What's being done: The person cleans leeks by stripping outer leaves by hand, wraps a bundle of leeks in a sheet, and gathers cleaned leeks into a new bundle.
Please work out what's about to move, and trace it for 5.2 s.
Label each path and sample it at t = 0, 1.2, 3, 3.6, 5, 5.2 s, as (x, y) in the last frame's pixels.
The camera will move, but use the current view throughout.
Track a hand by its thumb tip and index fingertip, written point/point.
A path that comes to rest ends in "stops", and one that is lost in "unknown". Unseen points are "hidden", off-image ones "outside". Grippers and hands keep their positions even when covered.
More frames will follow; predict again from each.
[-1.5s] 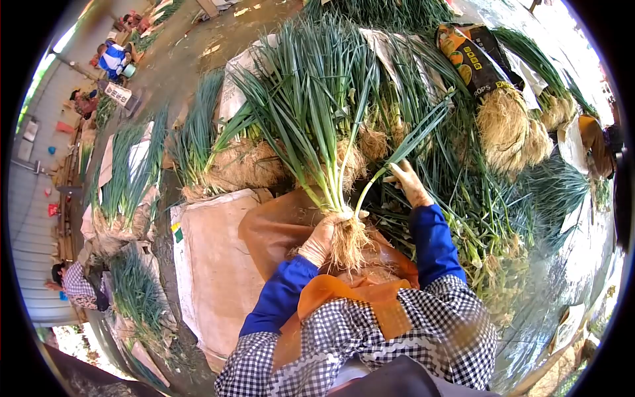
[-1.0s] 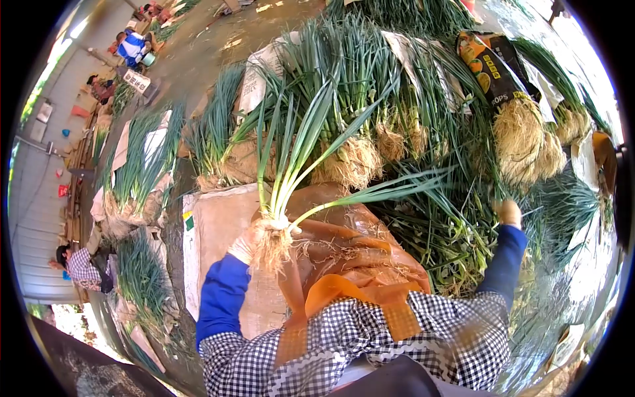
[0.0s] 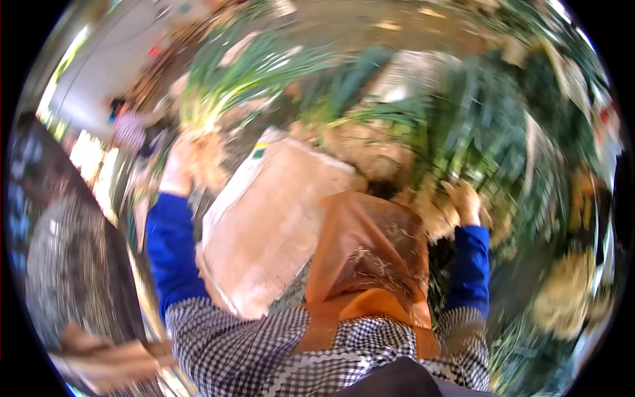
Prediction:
small bunch of cleaned leeks: (220, 97) (227, 223) (286, 237) stops
large bunch of leeks with roots: hidden hidden hidden hidden (525, 201) (546, 211)
left hand: (192, 138)/(204, 134) (199, 251)/(215, 242) (308, 271)/(315, 273) (335, 256)/(340, 261) (413, 192)/(419, 189) (476, 215)/(480, 215)
right hand: (449, 183)/(459, 187) (352, 190)/(343, 192) (433, 356)/(428, 362) (412, 342)/(407, 346) (510, 220)/(513, 226) (542, 233)/(538, 230)

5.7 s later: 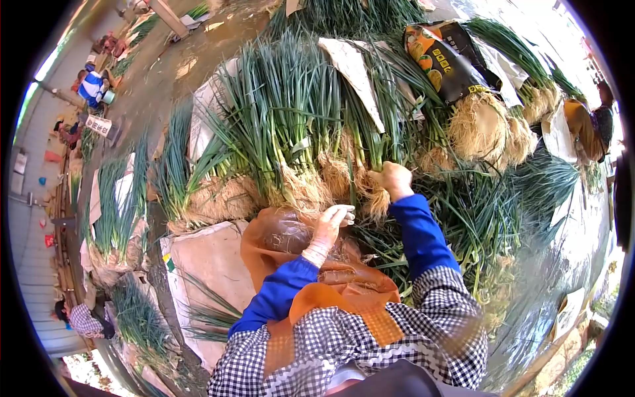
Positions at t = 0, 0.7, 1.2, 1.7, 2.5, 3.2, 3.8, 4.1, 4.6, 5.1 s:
large bunch of leeks with roots: (378, 154) (364, 184) (359, 184) (360, 185) (356, 187) (327, 187) (280, 176) (295, 199) (323, 190) (319, 193)
left hand: (344, 210)/(351, 209) (359, 224)/(362, 224) (360, 230)/(355, 209) (357, 225)/(354, 209) (345, 222)/(359, 219) (321, 219)/(334, 222) (314, 215)/(313, 208) (346, 225)/(342, 224) stops
right hand: (371, 173)/(385, 175) (367, 201)/(372, 207) (353, 203)/(366, 208) (394, 215)/(408, 220) (380, 209)/(372, 217) (406, 232)/(410, 242) (350, 161)/(362, 159) (356, 206)/(351, 204) (418, 226)/(418, 228) (352, 224)/(354, 228)

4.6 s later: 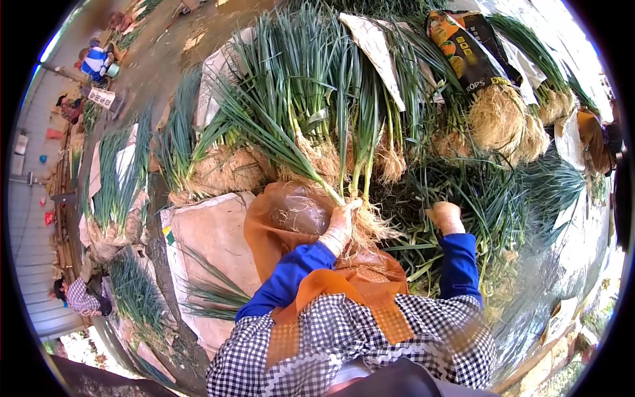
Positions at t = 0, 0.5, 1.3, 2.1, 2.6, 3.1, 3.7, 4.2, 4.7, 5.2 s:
large bunch of leeks with roots: (339, 164) (336, 166) (327, 164) (324, 166) (330, 167) (333, 171) (329, 167) (335, 166) (338, 165) (331, 167)
left hand: (358, 202)/(359, 198) (359, 201)/(358, 201) (347, 195)/(349, 195) (342, 196)/(346, 196) (347, 205)/(351, 205) (352, 205)/(354, 198) (357, 206)/(353, 195) (360, 206)/(354, 193) (362, 203)/(360, 198) (343, 208)/(351, 205)
right hand: (431, 210)/(431, 212) (369, 200)/(370, 205) (378, 212)/(378, 221) (402, 218)/(406, 208) (350, 195)/(352, 196) (382, 198)/(381, 199) (349, 205)/(347, 189) (398, 223)/(399, 224) (363, 146)/(369, 146) (466, 113)/(459, 113)

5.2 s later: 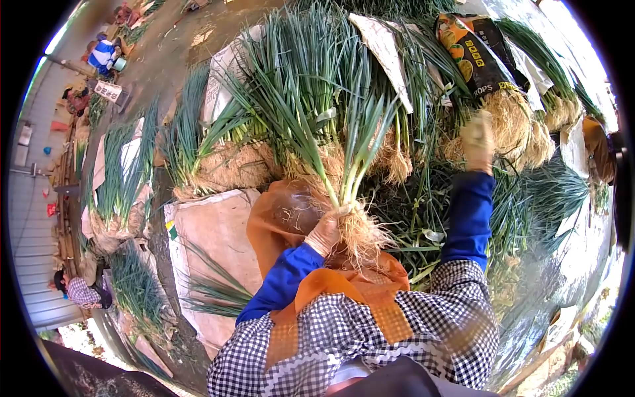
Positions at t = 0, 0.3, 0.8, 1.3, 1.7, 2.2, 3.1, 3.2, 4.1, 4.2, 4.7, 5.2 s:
large bunch of leeks with roots: (337, 167) (307, 162) (341, 170) (341, 165) (335, 163) (341, 163) (341, 167) (342, 166) (350, 168) (350, 168) (350, 163) (343, 162)
left hand: (348, 208)/(356, 205) (322, 205)/(330, 187) (377, 210)/(378, 205) (364, 205)/(366, 200) (364, 203)/(366, 198) (362, 205)/(367, 199) (366, 205)/(366, 199) (368, 207)/(369, 201) (375, 213)/(375, 202) (376, 214)/(375, 202) (368, 207)/(371, 199) (360, 204)/(365, 198)
right hand: (474, 117)/(467, 117) (418, 150)/(425, 154) (370, 178)/(378, 182) (413, 207)/(421, 206) (373, 146)/(370, 151) (376, 163)/(373, 165) (422, 217)/(428, 217) (397, 193)/(397, 194) (378, 167)/(390, 173) (375, 164)/(383, 169) (418, 215)/(422, 219) (390, 245)/(390, 246)

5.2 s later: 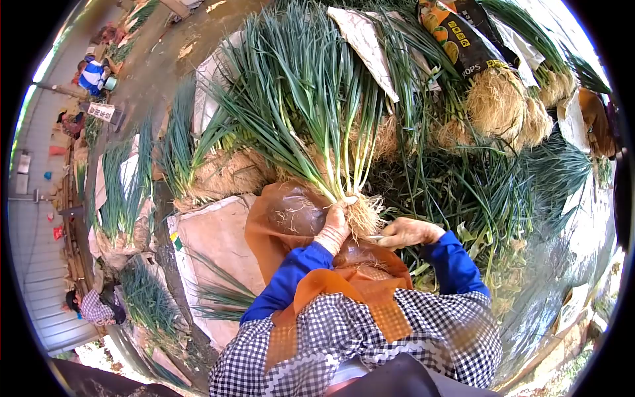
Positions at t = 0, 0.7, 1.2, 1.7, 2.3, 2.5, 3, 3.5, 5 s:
large bunch of leeks with roots: (331, 159) (338, 161) (340, 160) (330, 152) (337, 165) (344, 169) (339, 164) (341, 163) (335, 163)
left hand: (352, 200)/(357, 193) (357, 205)/(362, 195) (362, 205)/(365, 194) (347, 199)/(359, 190) (360, 210)/(367, 197) (370, 209)/(374, 205) (361, 205)/(363, 199) (363, 207)/(366, 200) (355, 203)/(357, 197)
right hand: (386, 239)/(387, 240) (369, 175)/(368, 179) (373, 178)/(372, 184) (379, 129)/(383, 132) (377, 188)/(375, 185) (370, 187)/(374, 183) (378, 209)/(381, 215) (373, 169)/(375, 173) (386, 214)/(384, 219)

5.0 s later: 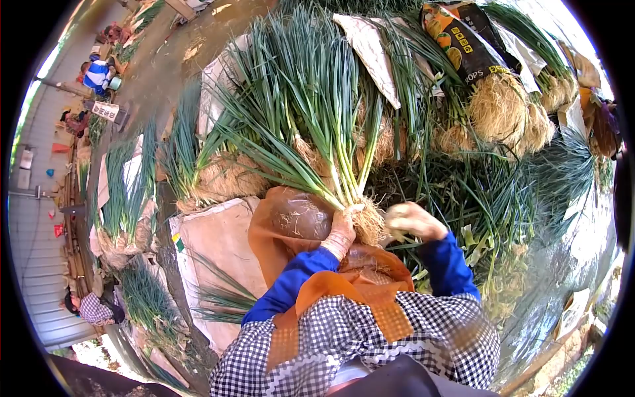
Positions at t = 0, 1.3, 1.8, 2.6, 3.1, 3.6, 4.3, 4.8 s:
large bunch of leeks with roots: (339, 167) (342, 163) (341, 168) (338, 171) (340, 169) (329, 170) (276, 159) (154, 206)
left hand: (359, 207)/(361, 201) (347, 203)/(353, 195) (367, 212)/(367, 204) (354, 214)/(361, 205) (363, 209)/(367, 204) (357, 209)/(364, 200) (244, 203)/(257, 186) (128, 261)/(132, 241)
right hand: (390, 217)/(388, 222) (399, 185)/(396, 187) (369, 169)/(372, 176) (388, 152)/(382, 160) (365, 182)/(370, 183) (357, 175)/(363, 166) (398, 184)/(395, 178) (342, 185)/(353, 202)

